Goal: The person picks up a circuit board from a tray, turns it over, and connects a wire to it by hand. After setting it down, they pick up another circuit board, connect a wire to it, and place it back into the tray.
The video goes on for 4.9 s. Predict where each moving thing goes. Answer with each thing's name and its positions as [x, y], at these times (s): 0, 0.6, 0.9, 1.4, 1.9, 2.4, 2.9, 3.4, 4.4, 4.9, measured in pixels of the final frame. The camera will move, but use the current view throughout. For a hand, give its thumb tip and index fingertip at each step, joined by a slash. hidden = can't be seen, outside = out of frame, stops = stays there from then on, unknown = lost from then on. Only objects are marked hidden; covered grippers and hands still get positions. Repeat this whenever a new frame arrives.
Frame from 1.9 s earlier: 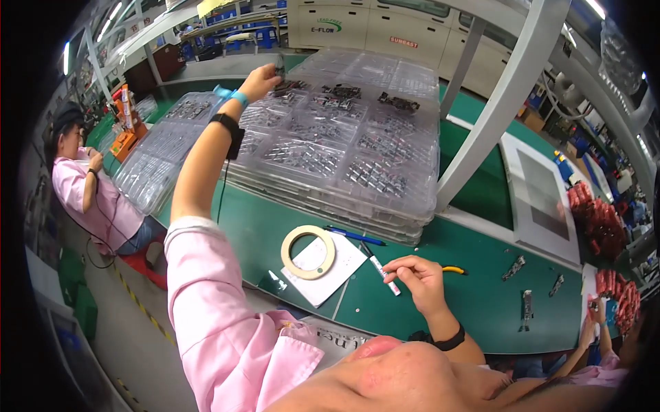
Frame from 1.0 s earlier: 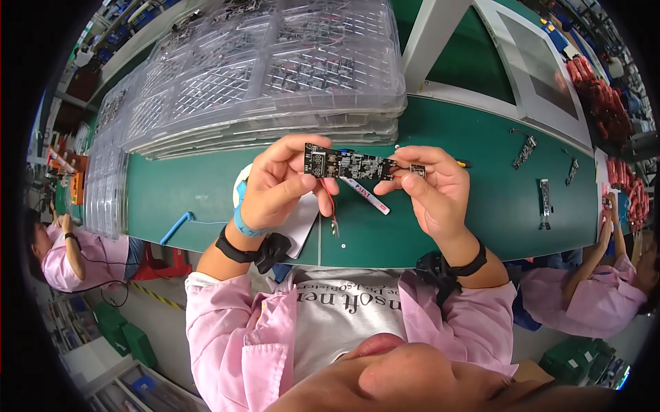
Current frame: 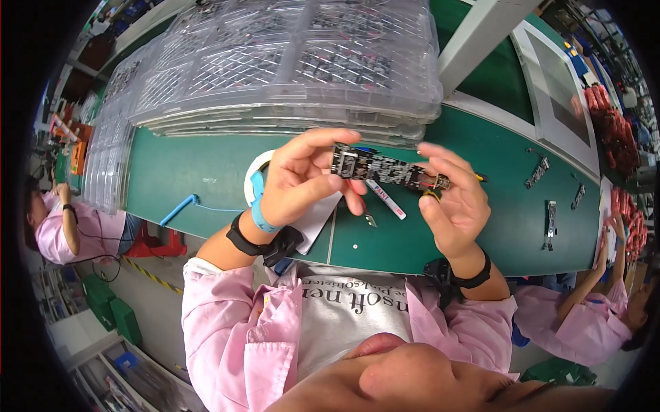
black circuit board with red wires: [379, 169] [384, 176] [383, 176] [381, 177] [380, 178] [384, 176] [384, 179] [373, 204] [415, 157] [535, 189]
left hand: [334, 178]/[350, 129] [347, 194]/[367, 147] [346, 192]/[367, 147] [345, 196]/[367, 149] [350, 185]/[360, 133] [341, 184]/[362, 144] [339, 189]/[362, 151] [335, 196]/[367, 175] [361, 182]/[374, 157] [253, 388]/[261, 394]
right hand: [424, 191]/[433, 157] [419, 192]/[431, 167] [421, 194]/[432, 171] [417, 193]/[428, 170] [421, 189]/[426, 171] [445, 177]/[416, 169] [449, 180]/[416, 172] [420, 188]/[411, 174] [433, 176]/[419, 158] [557, 188]/[574, 172]

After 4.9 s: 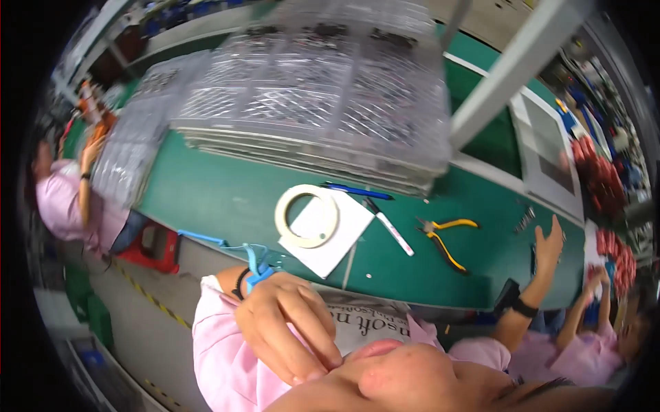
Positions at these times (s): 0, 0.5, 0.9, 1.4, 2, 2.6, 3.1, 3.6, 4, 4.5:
black circuit board with red wires: [516, 227] [562, 243] stops
black circuit board with red wires: hidden hidden hidden [321, 35] [394, 212] [396, 201] [399, 202] [399, 202] [401, 201] [405, 207]
left hand: [301, 365]/[310, 370] [319, 51]/[319, 45] [333, 44]/[326, 40] [310, 38]/[311, 28] [354, 201]/[369, 179] [363, 191]/[371, 177] [365, 191]/[374, 176] [364, 189]/[372, 177] [363, 191]/[373, 178] [368, 193]/[383, 182]
right hand: [540, 229]/[555, 214] [428, 217]/[427, 200] [417, 220]/[416, 211] [403, 222]/[404, 214] [428, 228]/[420, 216] [436, 213]/[432, 206] [446, 211]/[438, 208] [454, 209]/[440, 208] [455, 208]/[438, 203] [467, 217]/[443, 214]

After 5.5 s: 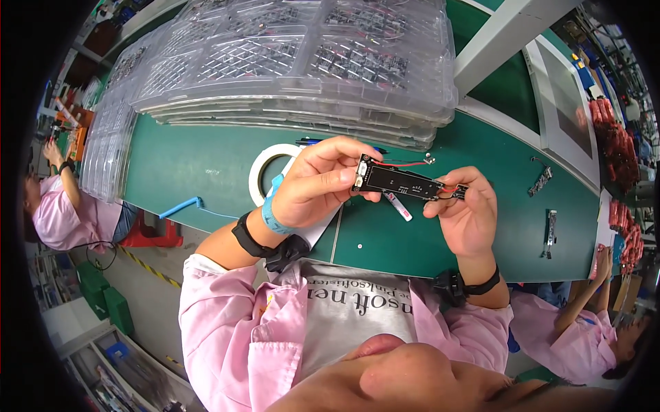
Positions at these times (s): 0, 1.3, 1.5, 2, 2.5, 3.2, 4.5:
black circuit board with red wires: [399, 181] [392, 147] [399, 173] [409, 184] [405, 195] [396, 200] [519, 121]
left hand: [351, 171]/[376, 154] [356, 165]/[377, 140] [371, 172]/[386, 142] [366, 191]/[390, 155] [360, 196]/[386, 164] [351, 195]/[380, 168] [341, 167]/[359, 128]
right hand: [476, 187]/[451, 179] [430, 178]/[419, 170] [432, 195]/[431, 176] [449, 202]/[443, 175] [449, 212]/[445, 184] [449, 222]/[442, 192] [528, 157]/[534, 141]

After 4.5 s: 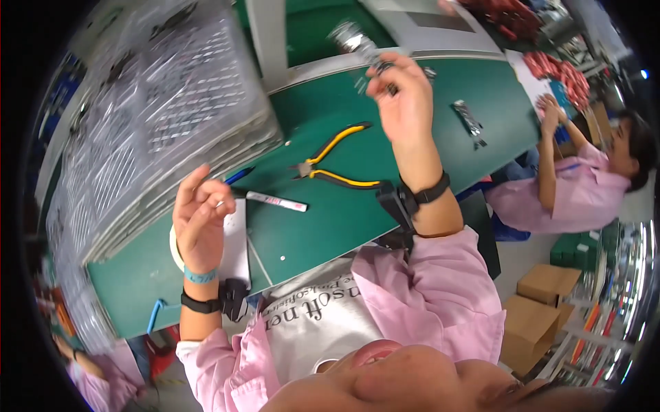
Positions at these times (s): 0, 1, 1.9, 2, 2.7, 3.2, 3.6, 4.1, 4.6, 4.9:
black circuit board with red wires: [363, 49] [495, 111] stops
black circuit board with red wires: hidden hidden hidden hidden [182, 43] [288, 138] [251, 207] [247, 195] [255, 195] [254, 201]
left hand: [209, 210]/[209, 169] [95, 109]/[92, 102] [119, 29]/[119, 32] [130, 49]/[128, 46] [156, 48]/[157, 57] [269, 203]/[271, 183] [243, 224]/[235, 186] [232, 220]/[223, 195] [227, 206]/[228, 189] [225, 206]/[231, 199]
right hand: [385, 75]/[384, 57] [366, 92]/[362, 78] [356, 107]/[348, 101] [347, 106]/[339, 101] [325, 127]/[318, 120] [272, 163]/[258, 158] [283, 211]/[270, 205] [304, 145]/[291, 166] [284, 191]/[271, 179] [284, 198]/[269, 185]

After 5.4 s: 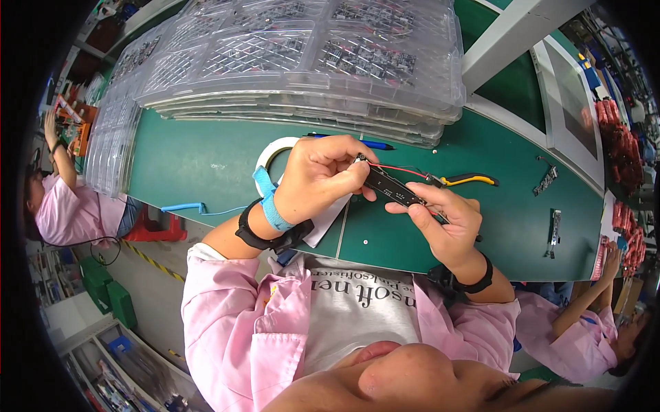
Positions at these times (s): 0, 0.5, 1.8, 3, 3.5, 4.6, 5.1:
black circuit board with red wires: [391, 185] [391, 185] [414, 182] [415, 197] [403, 218] [406, 211] [406, 210]
left hand: [366, 165]/[374, 169] [365, 162]/[375, 161] [382, 206]/[401, 169] [388, 229]/[404, 189] [383, 217]/[404, 199] [388, 236]/[408, 199] [388, 236]/[407, 197]
right hand: [414, 205]/[410, 184] [418, 198]/[412, 178] [430, 198]/[432, 183] [409, 214]/[405, 198] [425, 212]/[418, 202] [409, 218]/[413, 202] [409, 218]/[413, 202]

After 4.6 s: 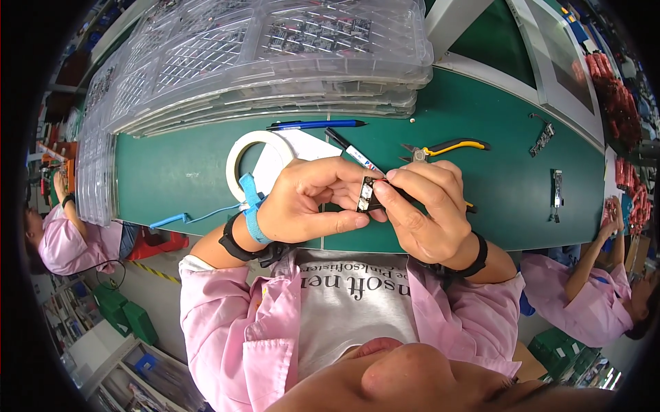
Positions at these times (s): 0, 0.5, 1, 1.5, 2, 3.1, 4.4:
black circuit board with red wires: [379, 195] [379, 193] [380, 196] [379, 195] [380, 197] [362, 191] [346, 214]
left hand: [363, 226]/[380, 181] [363, 226]/[378, 179] [365, 226]/[378, 177] [365, 226]/[378, 177] [367, 230]/[381, 181] [329, 176]/[355, 163] [314, 187]/[348, 182]
right hand: [386, 201]/[384, 184] [386, 201]/[384, 184] [390, 199]/[384, 185] [390, 201]/[383, 186] [392, 204]/[385, 188] [422, 194]/[411, 177] [433, 169]/[416, 163]

